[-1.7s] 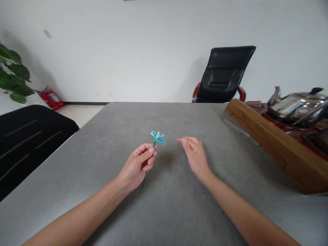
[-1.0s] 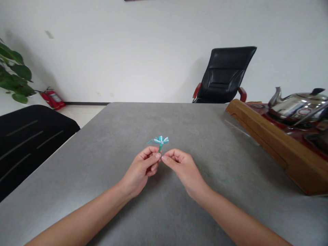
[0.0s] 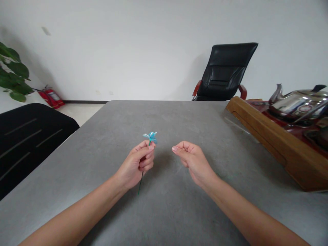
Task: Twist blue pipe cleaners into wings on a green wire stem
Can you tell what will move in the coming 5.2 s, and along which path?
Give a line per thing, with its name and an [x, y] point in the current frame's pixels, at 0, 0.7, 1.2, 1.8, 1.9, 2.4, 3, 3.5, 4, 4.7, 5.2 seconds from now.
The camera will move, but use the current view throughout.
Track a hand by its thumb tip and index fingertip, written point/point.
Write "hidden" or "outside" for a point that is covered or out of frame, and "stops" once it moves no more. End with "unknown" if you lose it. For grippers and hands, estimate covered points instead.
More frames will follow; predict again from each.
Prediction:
blue beaded flower on green wire stem: [150, 141] [144, 135] [150, 135] [159, 144] [159, 144] [156, 142] [152, 139] [150, 137] [153, 137] [159, 145] [156, 143]
thin green thread: hidden [195, 157] [197, 159] [202, 164] [203, 164] [204, 165] hidden hidden hidden [204, 160] [203, 159]
left hand: [155, 147]/[153, 149] [147, 140]/[149, 140] [153, 143]/[155, 144] [162, 152]/[166, 152] [162, 152]/[165, 151] [158, 151]/[160, 151] [155, 147]/[156, 147] [152, 144]/[156, 144] [155, 146]/[157, 145] [160, 153]/[162, 151] [157, 149]/[158, 149]
right hand: [173, 147]/[177, 154] [188, 135]/[192, 141] [183, 142]/[182, 144] [160, 158]/[158, 158] [163, 156]/[163, 162] [168, 152]/[170, 159] [175, 145]/[177, 151] [183, 140]/[185, 145] [179, 148]/[173, 139] [165, 151]/[170, 159] [167, 150]/[172, 157]

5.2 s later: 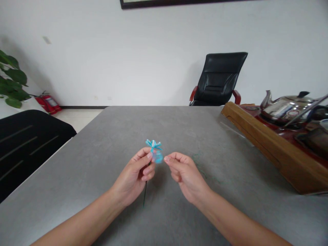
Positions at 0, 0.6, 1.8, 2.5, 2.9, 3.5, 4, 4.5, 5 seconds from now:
blue beaded flower on green wire stem: [153, 150] [154, 146] [158, 149] [155, 152] [152, 148] [143, 141] [146, 146] [151, 150] [149, 147]
left hand: [155, 155]/[156, 156] [154, 154]/[157, 153] [157, 157]/[160, 156] [156, 158]/[157, 159] [154, 154]/[154, 153] [148, 149]/[145, 151] [150, 149]/[155, 154] [156, 155]/[161, 159] [151, 152]/[151, 157]
right hand: [165, 157]/[169, 163] [173, 149]/[176, 156] [158, 163]/[155, 162] [166, 157]/[170, 162] [172, 151]/[175, 156] [179, 145]/[181, 151] [170, 155]/[170, 150] [156, 164]/[157, 165] [169, 154]/[172, 160]

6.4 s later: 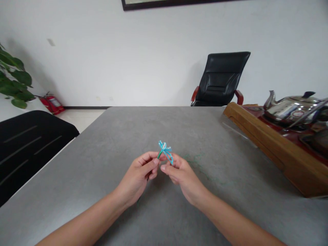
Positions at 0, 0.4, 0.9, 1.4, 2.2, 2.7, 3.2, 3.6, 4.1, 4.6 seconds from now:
blue beaded flower on green wire stem: [162, 151] [161, 151] [157, 151] [155, 148] [157, 148] [157, 149] [157, 150] [162, 154] [162, 154] [166, 156]
left hand: [161, 160]/[163, 159] [160, 159]/[162, 158] [159, 160]/[160, 158] [156, 156]/[157, 156] [157, 154]/[160, 157] [159, 158]/[160, 156] [157, 157]/[157, 160] [160, 161]/[163, 160] [160, 159]/[161, 160] [162, 162]/[163, 163]
right hand: [160, 166]/[159, 162] [163, 162]/[165, 166] [166, 160]/[167, 165] [169, 157]/[171, 161] [160, 168]/[159, 152] [164, 162]/[165, 165] [166, 164]/[167, 166] [159, 169]/[158, 163] [164, 165]/[167, 168] [175, 150]/[166, 168]

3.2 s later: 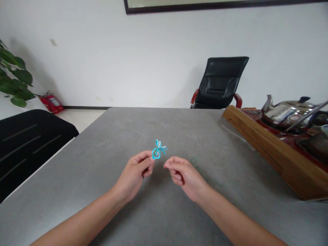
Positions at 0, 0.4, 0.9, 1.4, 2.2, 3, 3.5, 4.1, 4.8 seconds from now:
blue beaded flower on green wire stem: [157, 151] [162, 155] [162, 155] [166, 157] [160, 154] [149, 149] [146, 146] [146, 144] [151, 144]
thin green thread: [195, 165] [194, 166] [194, 167] [196, 168] [194, 169] [178, 181] [181, 174] [181, 174] [181, 170]
left hand: [157, 157]/[157, 160] [160, 161]/[163, 160] [160, 160]/[161, 161] [162, 163]/[163, 164] [159, 161]/[160, 163] [154, 154]/[153, 154] [150, 151]/[149, 150] [148, 149]/[151, 147] [151, 151]/[152, 151]
right hand: [166, 165]/[166, 167] [159, 170]/[158, 164] [164, 166]/[167, 169] [175, 151]/[166, 168] [164, 164]/[164, 170] [170, 157]/[171, 163] [177, 152]/[178, 157] [179, 150]/[181, 155] [178, 151]/[179, 138]

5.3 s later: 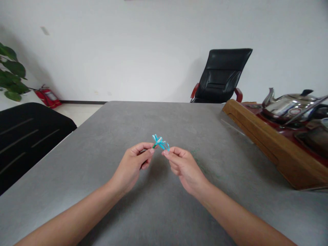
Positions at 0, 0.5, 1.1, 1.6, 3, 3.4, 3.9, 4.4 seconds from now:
blue beaded flower on green wire stem: [157, 143] [152, 141] [147, 135] [146, 131] [173, 130] [173, 131] [174, 134] [175, 134]
thin green thread: [197, 166] [180, 165] [183, 163] [184, 162] hidden hidden hidden hidden
left hand: [157, 150]/[158, 148] [153, 148]/[155, 147] [149, 143]/[148, 141] [146, 139]/[150, 140] [165, 138]/[166, 137] [163, 138]/[167, 138] [165, 139]/[168, 142] [165, 139]/[167, 144]
right hand: [163, 152]/[166, 157] [171, 148]/[175, 154] [180, 140]/[186, 146] [183, 141]/[183, 145] [178, 144]/[170, 149] [177, 147]/[171, 153] [175, 152]/[171, 158] [175, 150]/[171, 153]

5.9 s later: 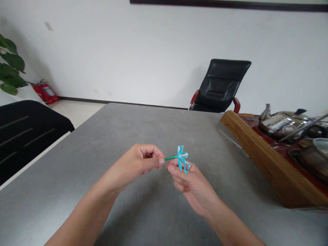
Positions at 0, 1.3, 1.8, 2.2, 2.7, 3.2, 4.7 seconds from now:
blue beaded flower on green wire stem: [178, 157] [169, 151] [168, 145] [173, 150] [183, 183] [178, 195] [171, 148]
left hand: [165, 160]/[162, 166] [159, 153]/[160, 158] [159, 149]/[158, 155] [161, 154]/[160, 159] [166, 179]/[165, 186] [161, 187]/[165, 195] [159, 153]/[157, 159]
right hand: [168, 165]/[168, 170] [174, 172]/[169, 175] [171, 169]/[166, 175] [168, 164]/[171, 173] [170, 165]/[170, 169] [172, 165]/[173, 171] [173, 168]/[169, 173]

